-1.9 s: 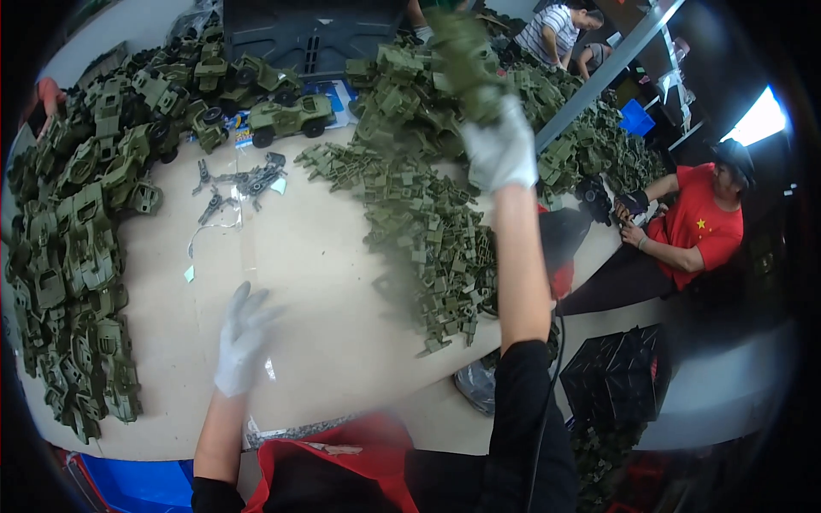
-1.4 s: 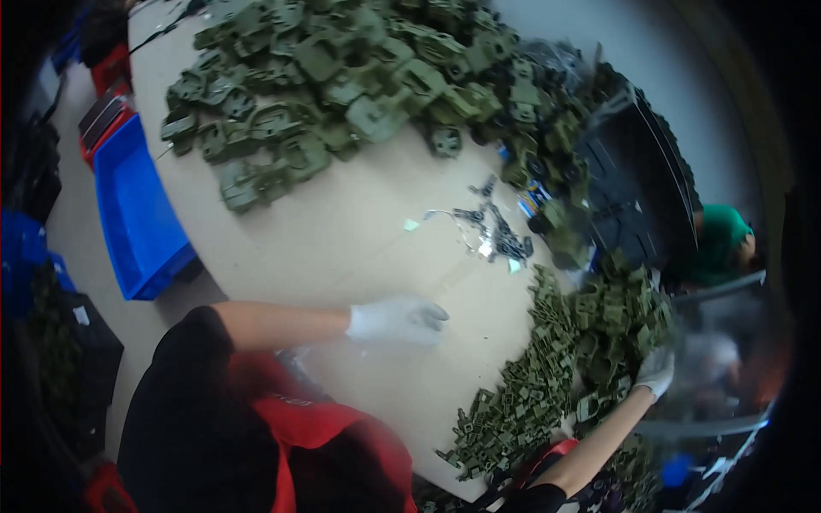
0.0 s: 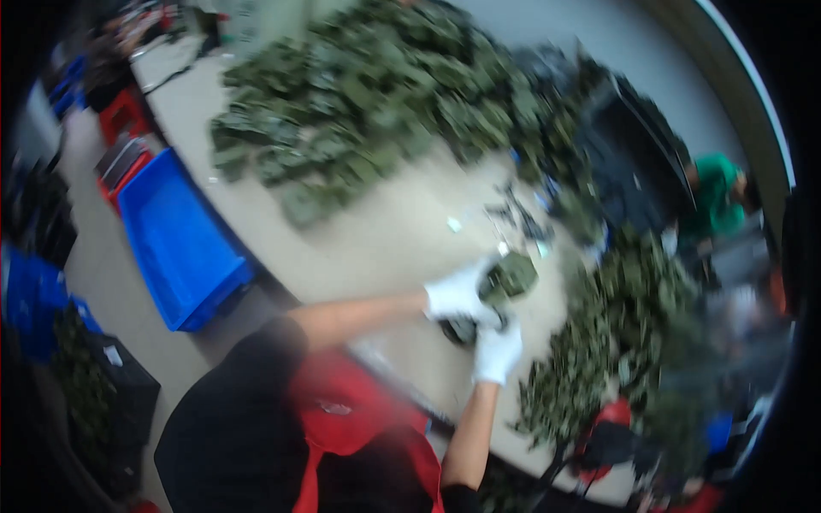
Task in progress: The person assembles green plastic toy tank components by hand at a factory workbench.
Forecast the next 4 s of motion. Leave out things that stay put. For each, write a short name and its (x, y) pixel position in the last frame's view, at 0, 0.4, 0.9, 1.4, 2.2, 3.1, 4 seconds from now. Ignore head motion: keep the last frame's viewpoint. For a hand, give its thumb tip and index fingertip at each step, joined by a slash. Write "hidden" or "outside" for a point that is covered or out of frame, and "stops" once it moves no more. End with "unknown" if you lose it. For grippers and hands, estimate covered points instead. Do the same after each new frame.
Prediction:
green toy body half shell: (488, 292) (484, 280) (463, 291) (468, 317) (484, 303) (464, 300) (468, 302)
green toy body half shell: (500, 305) (530, 311) (520, 271) stops
small green plastic part: hidden hidden hidden (514, 315) (513, 302) (476, 345) (467, 341)
left hand: (499, 322)/(502, 256) (475, 308)/(497, 252) (478, 282)/(490, 279) (484, 314)/(492, 291) (486, 328)/(493, 297) (481, 294)/(485, 269) (473, 308)/(472, 273)
right hand: (488, 323)/(503, 311) (497, 330)/(503, 317) (562, 331)/(570, 325) (522, 320)/(526, 322) (510, 306)/(514, 312) (474, 347)/(481, 343) (461, 347)/(467, 347)

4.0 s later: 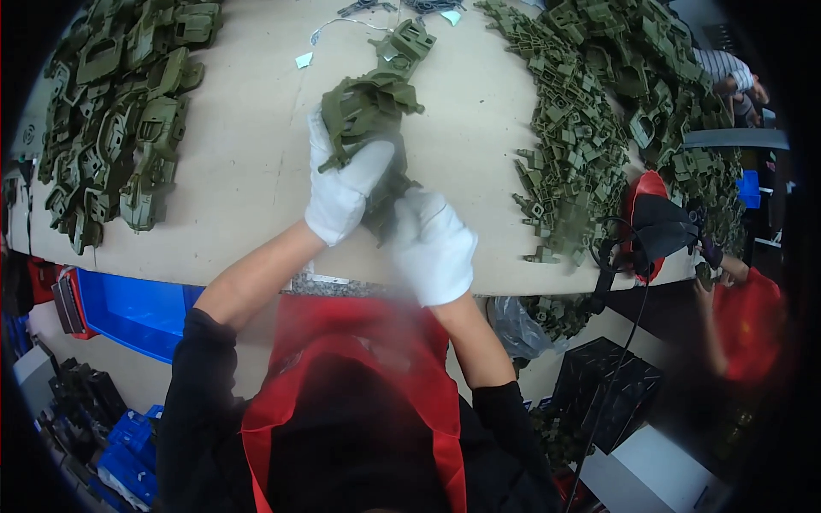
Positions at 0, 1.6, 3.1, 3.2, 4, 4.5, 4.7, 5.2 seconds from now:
green toy body half shell: (372, 144) (347, 120) (418, 193) (415, 194) (421, 202) (419, 192) (417, 190) (429, 194)
green toy body half shell: (400, 58) (368, 115) (418, 178) (415, 179) (418, 189) (414, 166) (410, 167) (426, 179)
left hand: (383, 149)/(355, 103) (351, 98)/(363, 73) (424, 229)/(443, 147) (425, 230)/(443, 149) (435, 240)/(452, 149) (418, 201)/(418, 133) (415, 195)/(418, 145) (424, 221)/(442, 139)
right hand: (402, 205)/(411, 201) (401, 119)/(415, 89) (449, 224)/(465, 160) (449, 223)/(465, 161) (423, 228)/(454, 155) (439, 175)/(473, 110) (423, 198)/(475, 114) (450, 222)/(500, 126)

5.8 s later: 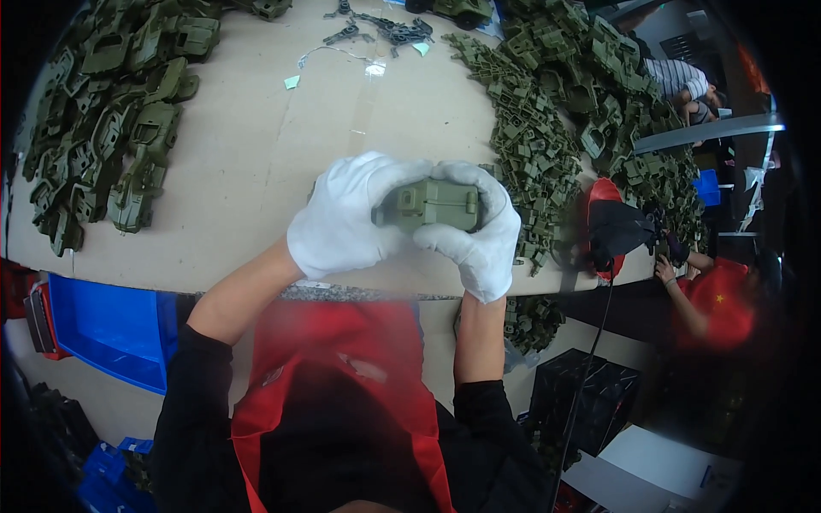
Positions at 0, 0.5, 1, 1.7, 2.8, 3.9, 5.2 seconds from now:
green toy body half shell: (408, 208) (409, 209) (415, 193) (381, 148) (433, 167) (346, 143) (333, 140)
green toy body half shell: (410, 191) (412, 191) (417, 170) (388, 136) (433, 145) (367, 137) (346, 134)
left hand: (397, 233)/(421, 169) (408, 239)/(421, 168) (387, 207)/(389, 104) (382, 175)/(378, 119) (381, 175)/(379, 119) (334, 111)/(361, 93) (324, 119)/(358, 125)
right hand: (420, 237)/(448, 164) (423, 236)/(439, 162) (463, 192)/(470, 161) (387, 160)/(398, 132) (494, 177)/(516, 135) (361, 229)/(411, 139) (354, 183)/(388, 135)

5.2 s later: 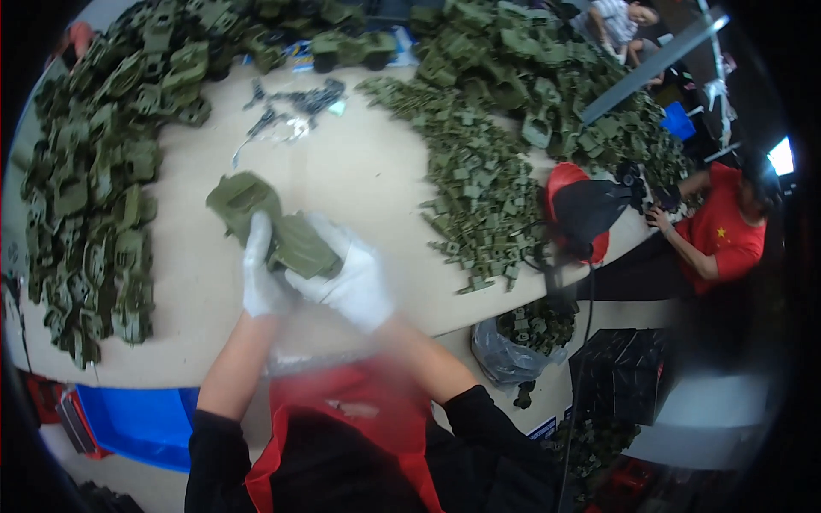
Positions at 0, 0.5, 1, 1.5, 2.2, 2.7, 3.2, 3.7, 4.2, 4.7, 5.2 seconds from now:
green toy body half shell: (273, 233) (549, 23) hidden hidden hidden hidden hidden hidden hidden hidden hidden
green toy body half shell: (282, 224) (557, 19) hidden hidden hidden hidden hidden hidden hidden hidden hidden
green toy body half shell: hidden hidden hidden (201, 76) (306, 197) (297, 204) (315, 214) (289, 208) (295, 222) (319, 270) (317, 254)
green toy body half shell: hidden hidden hidden (196, 69) (304, 204) (306, 205) (300, 218) (285, 212) (347, 194) (291, 187) (291, 187)
small green plastic part: hidden hidden hidden hidden hidden hidden hidden hidden hidden (459, 192) (357, 223)
left hand: (260, 217)/(295, 208) (305, 240)/(298, 211) (341, 235)/(336, 211) (329, 221)/(325, 207) (314, 232)/(280, 177) (306, 235)/(281, 170) (270, 206)/(286, 171) (321, 237)/(270, 170) (293, 238)/(293, 184) (330, 260)/(339, 214) (327, 243)/(313, 206)
right hand: (298, 268)/(317, 214) (579, 35)/(569, 33) (486, 25)/(479, 18) (196, 90)/(218, 61) (323, 227)/(327, 184) (321, 226)/(315, 193) (334, 222)/(314, 213) (335, 233)/(340, 190) (350, 218)/(358, 185) (451, 200)/(461, 188) (348, 228)/(359, 217)

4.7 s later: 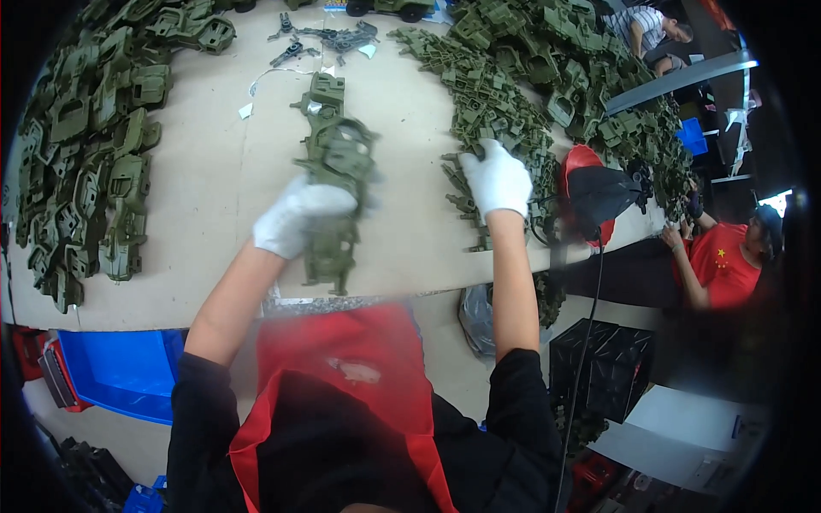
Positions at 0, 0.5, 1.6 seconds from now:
green toy body half shell: (336, 205) (335, 189) (332, 163)
small green plastic part: (482, 151) (385, 160) (357, 133)
left hand: (352, 194)/(363, 150) (349, 178)/(337, 139) (358, 183)/(334, 141)
right hand: (474, 157)/(484, 148) (376, 163)/(388, 155) (358, 141)/(369, 133)

